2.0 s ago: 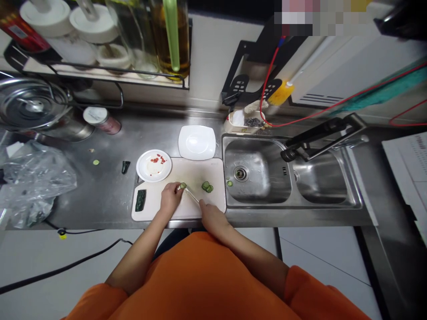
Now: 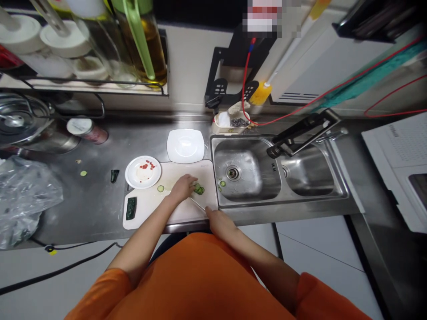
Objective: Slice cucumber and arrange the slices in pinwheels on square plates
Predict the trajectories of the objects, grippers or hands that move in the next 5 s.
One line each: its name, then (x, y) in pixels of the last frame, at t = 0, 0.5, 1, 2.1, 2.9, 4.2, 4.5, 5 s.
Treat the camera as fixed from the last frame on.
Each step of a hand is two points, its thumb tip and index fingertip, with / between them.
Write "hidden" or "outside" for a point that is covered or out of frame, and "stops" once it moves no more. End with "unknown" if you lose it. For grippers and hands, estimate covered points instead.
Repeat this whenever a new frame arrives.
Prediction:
kitchen knife with black handle: (199, 205) (199, 204) (197, 198) (190, 198) (194, 201) (200, 204) (200, 203) (198, 199)
cucumber slice: hidden (196, 188) (178, 189) (178, 188) (179, 188) (160, 188) stops
cucumber slice: hidden hidden hidden hidden hidden hidden (197, 189) (178, 188)
left hand: (194, 186)/(198, 180) (193, 186)/(194, 187) (176, 186)/(179, 182) (176, 191)/(177, 187) (175, 192)/(177, 187) (194, 188)/(198, 184) (195, 188)/(196, 188) (177, 187)/(179, 188)
right hand: (215, 219)/(207, 214) (216, 219)/(208, 214) (212, 213)/(205, 208) (203, 208)/(197, 206) (210, 216)/(203, 212) (214, 216)/(207, 213) (214, 216)/(207, 213) (214, 214)/(207, 209)

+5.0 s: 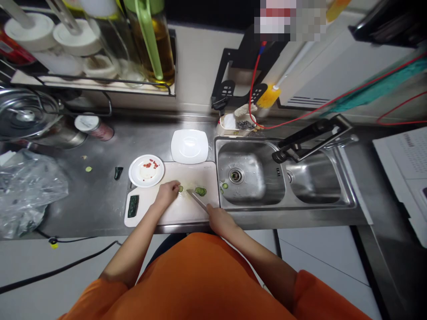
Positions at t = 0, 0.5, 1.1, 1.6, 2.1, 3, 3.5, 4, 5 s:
kitchen knife with black handle: (199, 201) (193, 198) (191, 198) (191, 199) (198, 205) (197, 204) (199, 206) (200, 203) (192, 201)
cucumber slice: (180, 188) (181, 188) (180, 189) (180, 188) (181, 189) (169, 188) (162, 188) stops
cucumber slice: hidden hidden hidden hidden hidden hidden (199, 190) (180, 189) (181, 192)
left hand: (179, 187)/(181, 188) (178, 191)/(178, 188) (177, 191)/(179, 187) (177, 191)/(178, 188) (178, 188)/(180, 189) (177, 185)/(178, 182) (195, 189)/(198, 189) (180, 188)/(180, 189) (179, 195)/(180, 191)
right hand: (215, 217)/(208, 211) (207, 211)/(201, 207) (204, 209)/(199, 207) (204, 210)/(199, 208) (216, 220)/(208, 215) (213, 218)/(207, 216) (213, 218)/(207, 216) (216, 220)/(208, 213) (206, 215)/(200, 211)

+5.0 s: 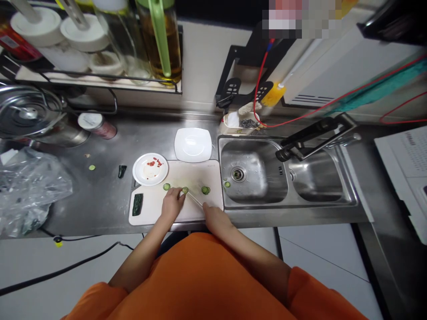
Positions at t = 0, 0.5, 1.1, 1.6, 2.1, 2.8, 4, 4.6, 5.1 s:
cucumber slice: (185, 190) (185, 190) (186, 190) (169, 186) stops
cucumber slice: hidden hidden hidden hidden hidden (197, 186) (184, 188) stops
left hand: (183, 193)/(183, 189) (183, 193)/(183, 189) (183, 190)/(184, 189) (168, 186)/(168, 187) (186, 185)/(187, 182) (197, 186)/(194, 187) (183, 190)/(183, 186) (183, 190)/(182, 186) (182, 187)/(181, 190)
right hand: (211, 213)/(204, 210) (210, 213)/(204, 210) (219, 221)/(211, 216) (219, 221)/(211, 215) (219, 220)/(211, 216) (218, 220)/(211, 215) (209, 211)/(203, 207) (208, 212)/(202, 208) (219, 220)/(211, 214)

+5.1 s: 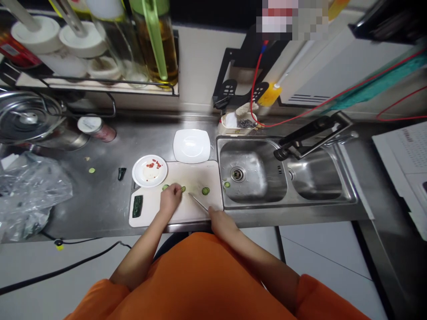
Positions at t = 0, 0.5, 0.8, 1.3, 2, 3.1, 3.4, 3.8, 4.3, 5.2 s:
kitchen knife with black handle: (201, 204) (201, 204) (201, 205) (203, 205) (201, 200) (194, 195) (196, 197) (202, 203) (201, 202) (204, 206)
cucumber slice: (183, 188) (166, 187) (165, 187) (165, 187) (165, 187) (165, 187) (165, 187) (165, 187) hidden hidden
cucumber slice: hidden hidden hidden (205, 189) (183, 187) (184, 187) (183, 187) (183, 187) (166, 188) (165, 188)
left hand: (181, 188)/(180, 191) (163, 188)/(163, 187) (193, 186)/(193, 183) (202, 190)/(204, 190) (181, 188)/(182, 187) (181, 189)/(182, 185) (181, 189)/(182, 185) (182, 187)/(180, 189) (162, 189)/(161, 189) (206, 190)/(205, 188)
right hand: (218, 220)/(210, 214) (217, 219)/(210, 214) (216, 219)/(210, 215) (215, 218)/(210, 215) (216, 217)/(209, 211) (207, 208)/(201, 205) (209, 212)/(203, 208) (218, 220)/(210, 214) stops

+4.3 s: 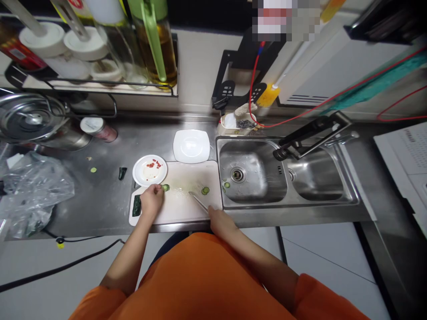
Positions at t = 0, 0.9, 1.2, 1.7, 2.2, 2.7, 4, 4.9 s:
cucumber slice: hidden (206, 190) (206, 189) (186, 187) (185, 187) (184, 186) (166, 187) (165, 187)
left hand: (162, 188)/(161, 188) (205, 190)/(205, 188) (205, 189)/(205, 189) (183, 186)/(184, 187) (183, 189)/(184, 185) (182, 189)/(184, 185) (162, 188)/(162, 188) (204, 191)/(205, 191)
right hand: (217, 219)/(210, 213) (215, 218)/(209, 214) (215, 217)/(209, 213) (216, 217)/(210, 212) (211, 211)/(205, 207) (209, 210)/(203, 207) (216, 218)/(209, 213) (213, 217)/(208, 214)

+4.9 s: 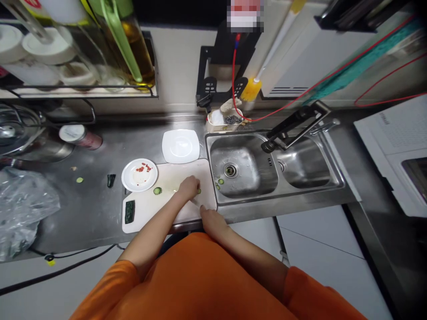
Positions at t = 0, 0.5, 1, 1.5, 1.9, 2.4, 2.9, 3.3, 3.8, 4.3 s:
kitchen knife with black handle: (197, 203) (197, 201) (197, 200) (191, 196) (191, 196) (194, 199) (197, 203) (197, 202) (196, 202) (212, 180)
cucumber slice: (199, 189) (194, 186) (179, 188) (180, 188) (179, 188) (179, 187) (181, 189) (161, 190) (158, 190) (157, 190)
left hand: (197, 190)/(198, 189) (192, 186)/(194, 185) (175, 187)/(177, 188) (177, 191)/(178, 187) (177, 190)/(178, 187) (177, 190)/(178, 187) (178, 188)/(180, 189) (162, 189)/(161, 188) (152, 191)/(154, 189) (154, 193)/(156, 191)
right hand: (207, 215)/(202, 212) (210, 214)/(204, 211) (213, 215)/(206, 210) (205, 209)/(199, 206) (205, 209)/(198, 205) (209, 214)/(202, 210) (213, 217)/(206, 213) (213, 217)/(205, 212) (211, 216)/(204, 207) (213, 203)/(210, 187)

